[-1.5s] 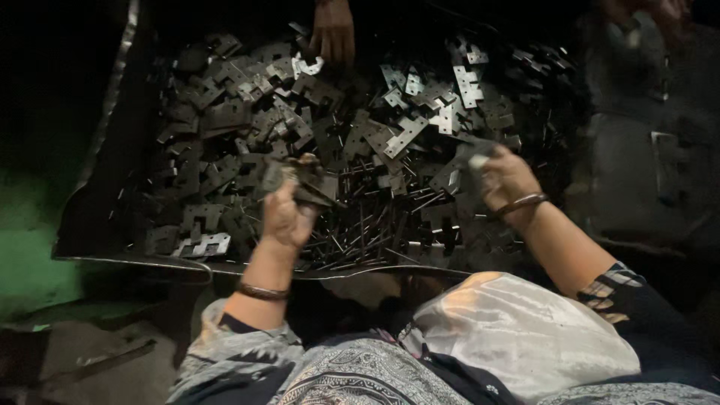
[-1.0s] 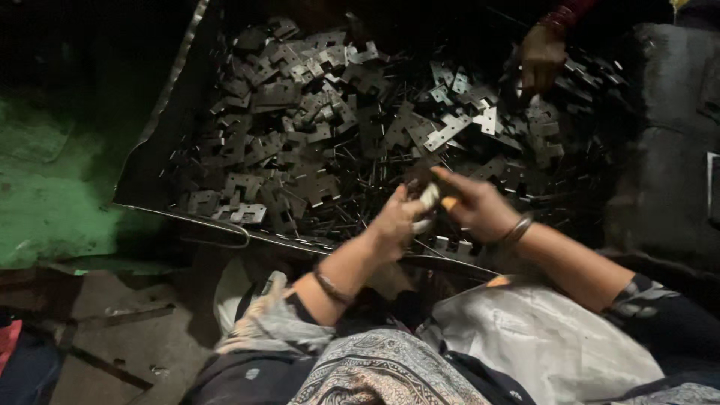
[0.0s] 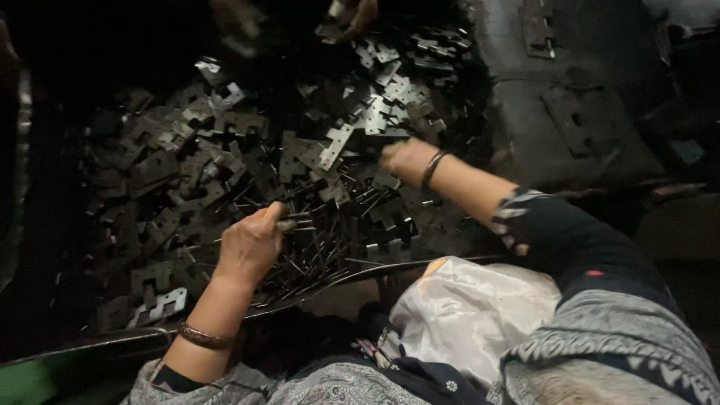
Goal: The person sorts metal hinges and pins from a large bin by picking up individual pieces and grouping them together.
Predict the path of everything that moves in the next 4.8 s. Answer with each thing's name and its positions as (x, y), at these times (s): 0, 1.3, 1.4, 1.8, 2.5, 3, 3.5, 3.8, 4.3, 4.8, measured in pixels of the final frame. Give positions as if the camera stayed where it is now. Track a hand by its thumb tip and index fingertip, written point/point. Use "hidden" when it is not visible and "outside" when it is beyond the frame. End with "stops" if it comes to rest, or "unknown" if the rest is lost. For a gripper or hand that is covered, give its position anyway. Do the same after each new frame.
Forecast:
grey steel hinge: (281, 219) (231, 246) (238, 253) (296, 257) (568, 64) (561, 109) (561, 109) (561, 109) (561, 109) hidden
shiny steel hinge: hidden hidden hidden hidden hidden (224, 213) (294, 215) (273, 220) (271, 228) (270, 228)
left hand: (270, 222)/(273, 217) (213, 232)/(229, 215) (226, 238)/(240, 222) (276, 235)/(290, 233) (250, 235)/(251, 220) (237, 207)/(235, 200) (290, 218)/(288, 213) (280, 220)/(278, 213) (286, 220)/(286, 216) (274, 203)/(269, 202)
right hand: (401, 167)/(391, 161) (398, 188)/(382, 178) (397, 185)/(383, 175) (366, 209)/(353, 191) (557, 92)/(563, 75) (376, 177)/(344, 173) (372, 177)/(330, 177) (403, 156)/(390, 150) (398, 169)/(388, 162) (382, 172)/(372, 138)

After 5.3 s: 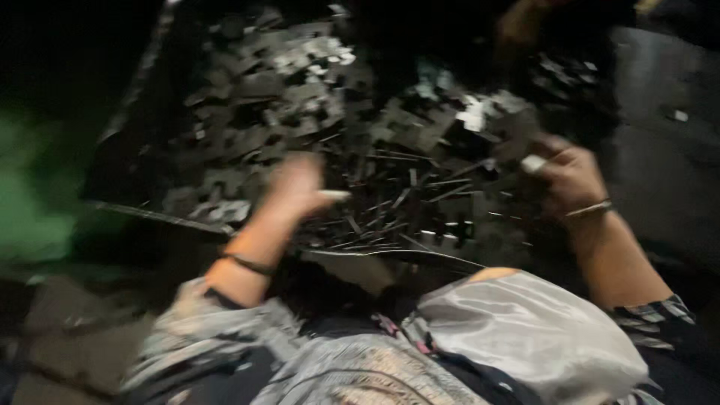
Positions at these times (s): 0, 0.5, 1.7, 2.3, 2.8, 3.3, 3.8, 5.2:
shiny steel hinge: (520, 137) (690, 183) (707, 195) hidden hidden hidden hidden hidden
grey steel hinge: hidden hidden (390, 199) (455, 174) (417, 168) (605, 160) outside hidden
dark steel hinge: hidden hidden hidden hidden hidden hidden (367, 163) (668, 169)
left hand: (337, 194)/(315, 166) (276, 194)/(253, 155) (397, 206)/(388, 179) (475, 184)/(473, 164) (415, 166)/(433, 162) (353, 218)/(358, 167) (367, 177)/(373, 153) (392, 124)/(377, 77)
right hand: (538, 162)/(535, 140) (595, 177)/(617, 154) (434, 169)/(429, 156) (413, 125)/(410, 101) (440, 203)/(442, 164) (614, 163)/(608, 157) (575, 172)/(582, 161) (653, 166)/(668, 142)

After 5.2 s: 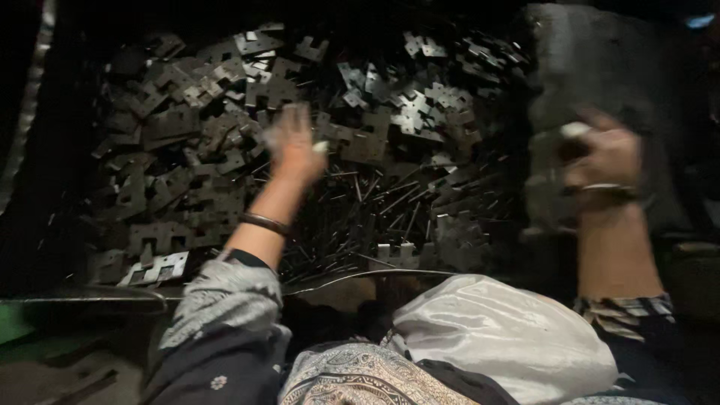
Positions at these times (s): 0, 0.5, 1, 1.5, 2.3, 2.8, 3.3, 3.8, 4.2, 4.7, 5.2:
grey steel hinge: (281, 133) (350, 174) (324, 166) (368, 177) (384, 197) (645, 106) (625, 138) (625, 138) hidden hidden hidden
grey steel hinge: hidden hidden hidden hidden hidden (345, 210) (331, 218) (360, 205) (380, 204) (343, 214) (412, 190)
notched steel hinge leaf: hidden hidden hidden hidden hidden hidden (444, 170) (418, 175) (425, 176) (393, 187) (416, 187)
left hand: (331, 146)/(305, 104) (342, 183)/(341, 163) (314, 157)/(327, 143) (339, 162)/(368, 158) (378, 191)/(393, 190) (332, 213)/(335, 210) (317, 219)/(324, 213) (351, 195)/(369, 183) (385, 206)/(401, 201) (331, 191)/(359, 181) (402, 200)/(406, 183)
right hand: (564, 143)/(571, 120) (510, 168)/(508, 143) (446, 188)/(440, 165) (439, 159)/(421, 140) (389, 205)/(385, 181) (629, 122)/(638, 106) (452, 183)/(451, 179) (420, 175)/(421, 157) (427, 193)/(421, 168) (401, 184)/(394, 167) (432, 203)/(423, 171)

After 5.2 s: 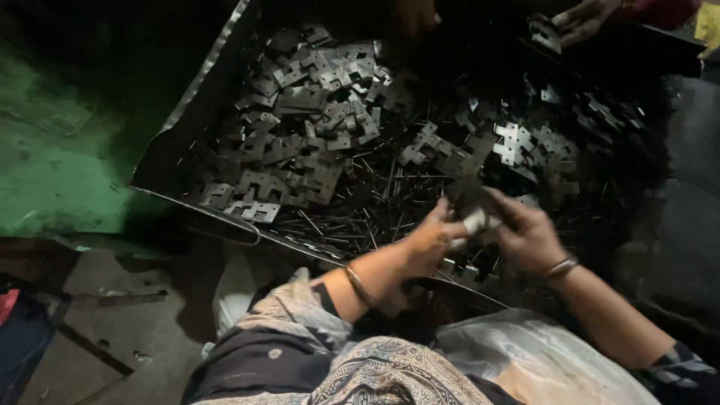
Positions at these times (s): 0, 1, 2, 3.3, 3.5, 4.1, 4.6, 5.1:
grey steel hinge: (467, 205) outside outside hidden hidden hidden hidden hidden
dark steel hinge: hidden hidden (358, 253) (445, 210) (458, 220) (329, 203) (350, 209) (366, 225)
left hand: (459, 211)/(464, 197) (342, 206)/(344, 184) (349, 254)/(352, 245) (435, 227)/(448, 203) (445, 233)/(453, 216) (346, 199)/(343, 197) (347, 213)/(354, 209) (360, 213)/(376, 208)
right hand: (488, 222)/(486, 188) (549, 217)/(547, 201) (498, 273)/(494, 247) (423, 208)/(416, 199) (417, 203)/(409, 195) (531, 216)/(518, 201) (521, 156)/(525, 147) (545, 159)/(541, 158)

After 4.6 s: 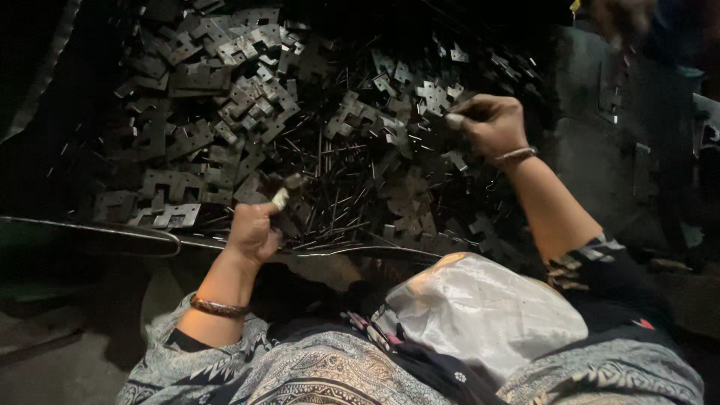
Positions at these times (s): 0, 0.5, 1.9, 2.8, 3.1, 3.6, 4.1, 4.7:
dark steel hinge: (283, 197) (300, 212) (634, 152) hidden hidden hidden hidden hidden
dark steel hinge: hidden hidden hidden (240, 156) (315, 162) (294, 154) (311, 150) (379, 175)
left hand: (281, 201)/(288, 196) (292, 200)/(309, 193) (256, 170)/(227, 144) (256, 160)/(266, 135) (304, 168)/(304, 163) (295, 162)/(299, 156) (344, 154)/(349, 134) (379, 191)/(386, 174)
right hand: (447, 124)/(451, 115) (471, 126)/(467, 125) (623, 165)/(651, 174) (390, 159)/(377, 130) (411, 149)/(412, 136) (459, 162)/(452, 132) (426, 158)/(425, 127) (398, 183)/(385, 158)

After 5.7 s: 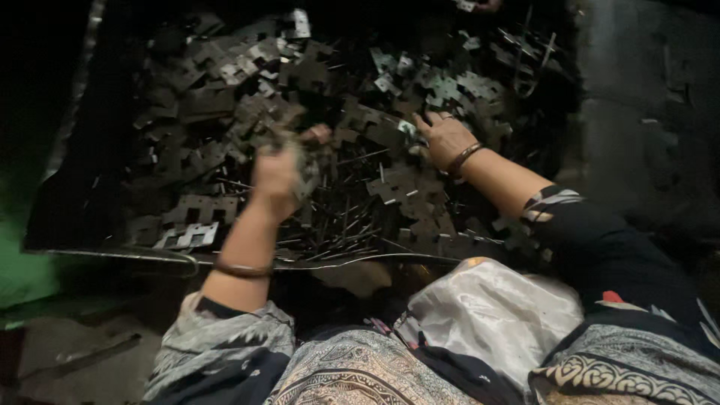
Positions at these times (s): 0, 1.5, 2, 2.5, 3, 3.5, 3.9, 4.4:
grey steel hinge: (292, 160) (465, 139) (675, 163) (691, 156) (691, 156) hidden hidden hidden
dark steel hinge: hidden hidden hidden (347, 174) (338, 154) (372, 181) (486, 166) (657, 157)
left hand: (299, 134)/(301, 124) (356, 204)/(340, 162) (306, 213)/(283, 176) (350, 169)/(349, 156) (339, 159)/(334, 149) (341, 168)/(367, 161) (343, 209)/(335, 176) (308, 217)/(310, 189)
right hand: (417, 151)/(414, 114) (483, 154)/(477, 135) (683, 174)/(690, 165) (414, 186)/(402, 170) (420, 206)/(409, 193) (400, 186)/(395, 158) (507, 167)/(487, 151) (637, 156)/(658, 140)

